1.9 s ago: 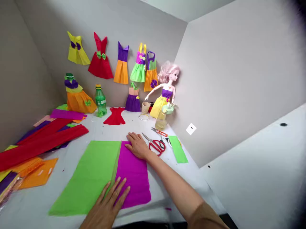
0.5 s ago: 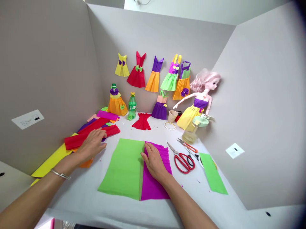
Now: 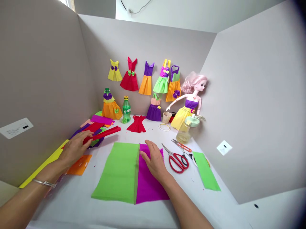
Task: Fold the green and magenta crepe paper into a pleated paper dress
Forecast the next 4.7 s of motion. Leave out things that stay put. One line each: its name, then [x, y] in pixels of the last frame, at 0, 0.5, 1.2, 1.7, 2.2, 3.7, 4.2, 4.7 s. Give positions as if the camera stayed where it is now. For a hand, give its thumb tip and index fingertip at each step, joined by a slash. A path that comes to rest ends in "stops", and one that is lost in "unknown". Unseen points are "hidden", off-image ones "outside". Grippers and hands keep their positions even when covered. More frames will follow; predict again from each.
green and magenta crepe paper: [131, 173] [131, 163] [131, 163] [131, 163] hidden [135, 175] stops
long red crepe paper strip: [98, 135] [129, 172] [127, 171] [123, 155] [119, 138] stops
red-handled scissors: [175, 159] [175, 159] [175, 159] [175, 159] [172, 157] hidden outside hidden
left hand: [92, 138]/[93, 138] [125, 183]/[133, 180] [112, 187]/[124, 179] unknown
right hand: [142, 151]/[144, 141] [147, 175]/[140, 171] [145, 181]/[142, 183] [165, 170]/[162, 168] [179, 159]/[177, 157] unknown

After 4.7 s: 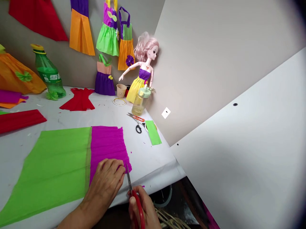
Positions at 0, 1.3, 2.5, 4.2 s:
green and magenta crepe paper: [76, 164] [79, 168] [81, 170] [82, 181]
red-handled scissors: hidden [132, 196] [134, 194] [138, 196]
left hand: [121, 172]/[125, 172] [121, 181]/[126, 183] [122, 186]/[127, 188] [128, 209]/[132, 211]

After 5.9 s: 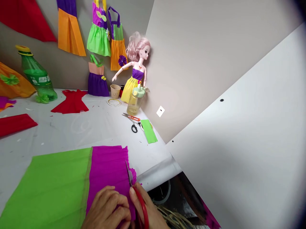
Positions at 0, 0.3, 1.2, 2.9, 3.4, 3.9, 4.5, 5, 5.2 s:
green and magenta crepe paper: [74, 188] [74, 189] [71, 193] [71, 200] [71, 201] [82, 184] [70, 150] [77, 137] [78, 136]
red-handled scissors: [135, 191] [134, 191] [133, 193] [131, 192] [132, 192] [132, 183] [114, 131] stops
left hand: [126, 210]/[128, 219] [121, 211]/[125, 191] [115, 203]/[114, 176] [113, 215]/[114, 188] [102, 183]/[109, 161] [111, 161]/[106, 159] [81, 122]/[84, 122] [85, 119]/[93, 119] [87, 121]/[94, 122]
right hand: [131, 189]/[122, 185] [127, 189]/[121, 181] [127, 192]/[120, 184] [124, 187]/[120, 195] [126, 191]/[121, 198] [129, 186]/[129, 190] [109, 128]/[112, 136] [113, 126]/[113, 134] [111, 127]/[110, 134]

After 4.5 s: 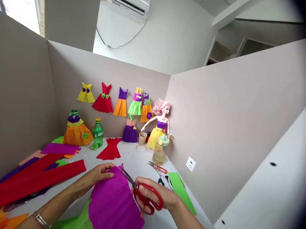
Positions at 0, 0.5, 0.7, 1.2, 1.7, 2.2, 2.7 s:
green and magenta crepe paper: [103, 207] [110, 190] [111, 190] [112, 192] [111, 191] [95, 217] [68, 225]
red-handled scissors: [142, 190] [144, 180] [142, 179] [137, 182] [137, 180] [142, 175] [142, 178]
left hand: [117, 174]/[118, 174] [120, 172]/[124, 170] [121, 173]/[125, 173] [122, 175]/[125, 178] [123, 175]/[125, 179] [106, 187]/[113, 178] [84, 177]/[85, 172]
right hand: [140, 187]/[140, 196] [141, 182]/[139, 191] [140, 184]/[137, 191] [129, 196]/[133, 188] [129, 189]/[133, 188] [142, 179]/[142, 176] [147, 176]/[143, 178]

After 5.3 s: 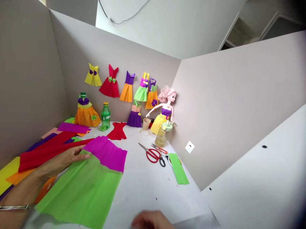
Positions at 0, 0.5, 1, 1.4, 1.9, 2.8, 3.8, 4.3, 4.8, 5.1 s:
green and magenta crepe paper: hidden [89, 157] [106, 161] [110, 168] [110, 167] [110, 170] [110, 178] [111, 180] [113, 189] [116, 189]

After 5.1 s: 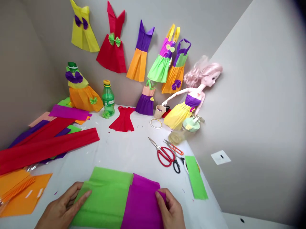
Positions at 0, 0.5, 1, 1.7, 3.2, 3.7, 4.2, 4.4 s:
left hand: [88, 193]/[86, 189] [88, 182]/[90, 181] unknown
right hand: [156, 192]/[153, 199] [158, 187]/[154, 188] [159, 186]/[155, 189] [161, 185]/[158, 187] [133, 200]/[145, 179] [132, 201]/[144, 180] [155, 202]/[162, 183] [153, 201]/[159, 179]

